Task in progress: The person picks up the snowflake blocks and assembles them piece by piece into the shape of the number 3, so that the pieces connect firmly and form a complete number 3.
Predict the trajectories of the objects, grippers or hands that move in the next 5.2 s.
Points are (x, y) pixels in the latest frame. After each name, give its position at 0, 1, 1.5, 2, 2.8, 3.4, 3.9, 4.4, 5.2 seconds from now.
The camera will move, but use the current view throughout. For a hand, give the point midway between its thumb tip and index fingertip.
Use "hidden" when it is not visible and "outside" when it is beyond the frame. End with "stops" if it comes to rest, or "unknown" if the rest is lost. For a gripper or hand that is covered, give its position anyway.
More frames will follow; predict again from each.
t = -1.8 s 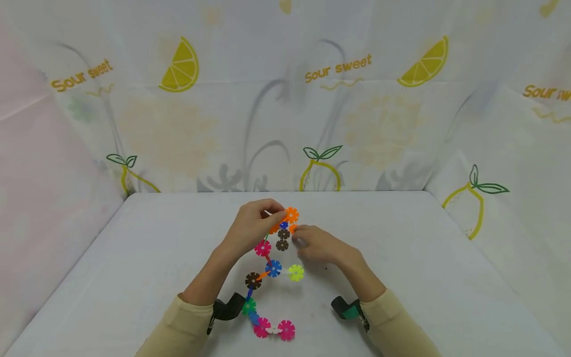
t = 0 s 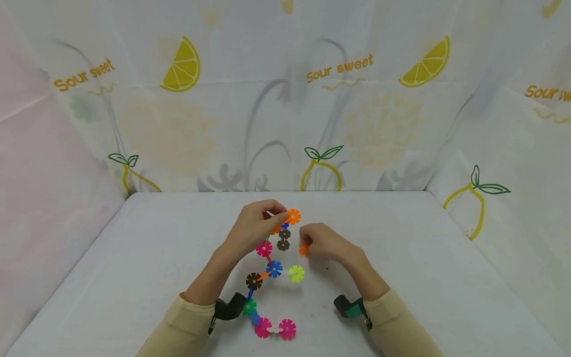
orange snowflake block: (304, 250) (306, 222) (306, 213) (304, 212) (303, 212) (301, 214) stops
right hand: (301, 250) (302, 224) (302, 217) (299, 216) (298, 217) (295, 220) stops

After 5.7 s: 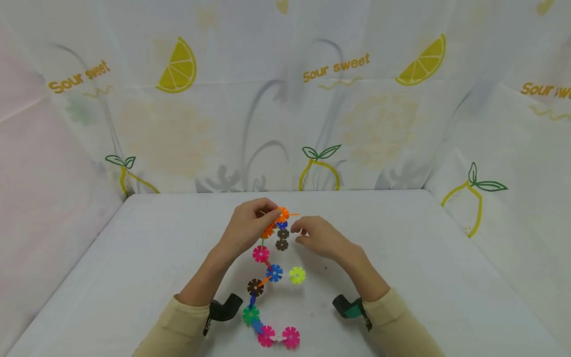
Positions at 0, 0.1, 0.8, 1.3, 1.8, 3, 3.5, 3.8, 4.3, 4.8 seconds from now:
brown snowflake block: (282, 245) (282, 245) (281, 245) (281, 249) (281, 252) (285, 259) (289, 259) (291, 258) (292, 250) (295, 237)
right hand: (289, 236) (287, 239) (282, 253) (282, 254) (278, 257) (279, 262) (283, 260) (286, 258) (285, 251) (290, 237)

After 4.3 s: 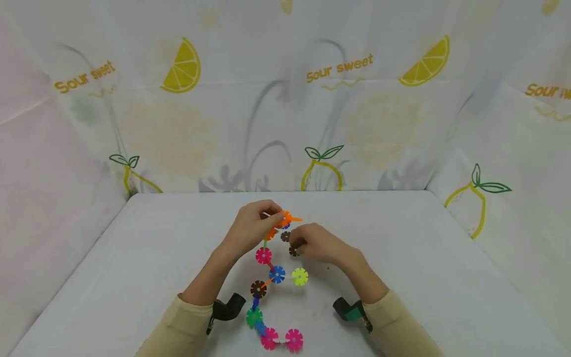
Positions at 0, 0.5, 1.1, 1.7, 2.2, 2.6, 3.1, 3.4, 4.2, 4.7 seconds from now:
brown snowflake block: (294, 250) (298, 237) (308, 214) (307, 214) (307, 212) (305, 211) (304, 212) (304, 213) (303, 208) (305, 207)
right hand: (288, 251) (292, 237) (303, 216) (303, 215) (302, 213) (300, 212) (299, 214) (298, 213) (297, 209) (301, 207)

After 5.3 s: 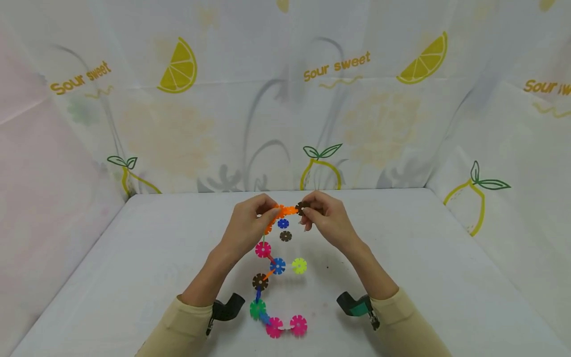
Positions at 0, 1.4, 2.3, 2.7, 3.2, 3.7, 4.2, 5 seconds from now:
multicolored snowflake block chain: (277, 266) (278, 266) (276, 267) (279, 267) (275, 268) (275, 278) stops
orange snowflake block: (291, 210) (288, 212) (287, 212) (288, 209) (283, 213) (277, 212) hidden hidden
brown snowflake block: (302, 208) (300, 211) (298, 211) (298, 205) (292, 210) (287, 213) (283, 213) (283, 215)
right hand: (296, 209) (294, 213) (293, 212) (296, 206) (292, 212) (287, 214) (284, 230) (283, 248)

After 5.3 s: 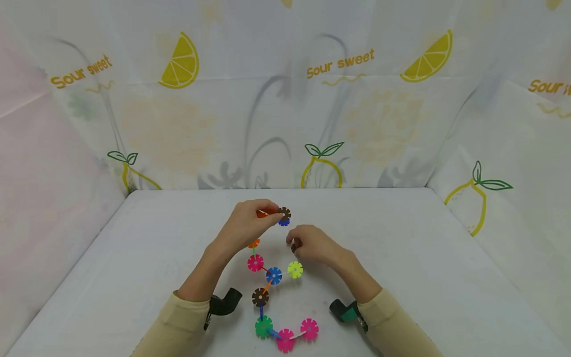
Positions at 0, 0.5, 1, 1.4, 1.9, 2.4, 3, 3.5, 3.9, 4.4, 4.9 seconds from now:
brown snowflake block: (296, 245) (298, 248) (294, 236) (293, 226) (295, 220) stops
right hand: (286, 250) (289, 252) (288, 239) (287, 229) (289, 223) stops

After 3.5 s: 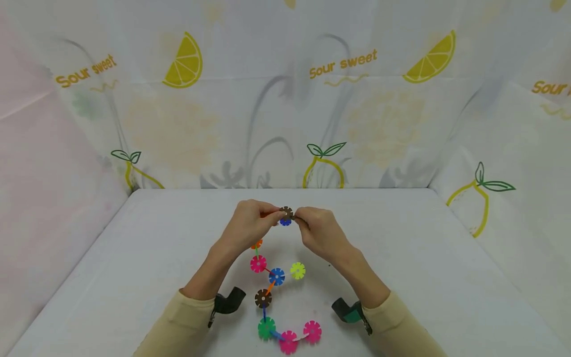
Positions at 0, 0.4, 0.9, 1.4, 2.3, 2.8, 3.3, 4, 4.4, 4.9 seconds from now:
multicolored snowflake block chain: (277, 277) (277, 277) (277, 276) (282, 278) (284, 273) (285, 272) (286, 273) (290, 274) stops

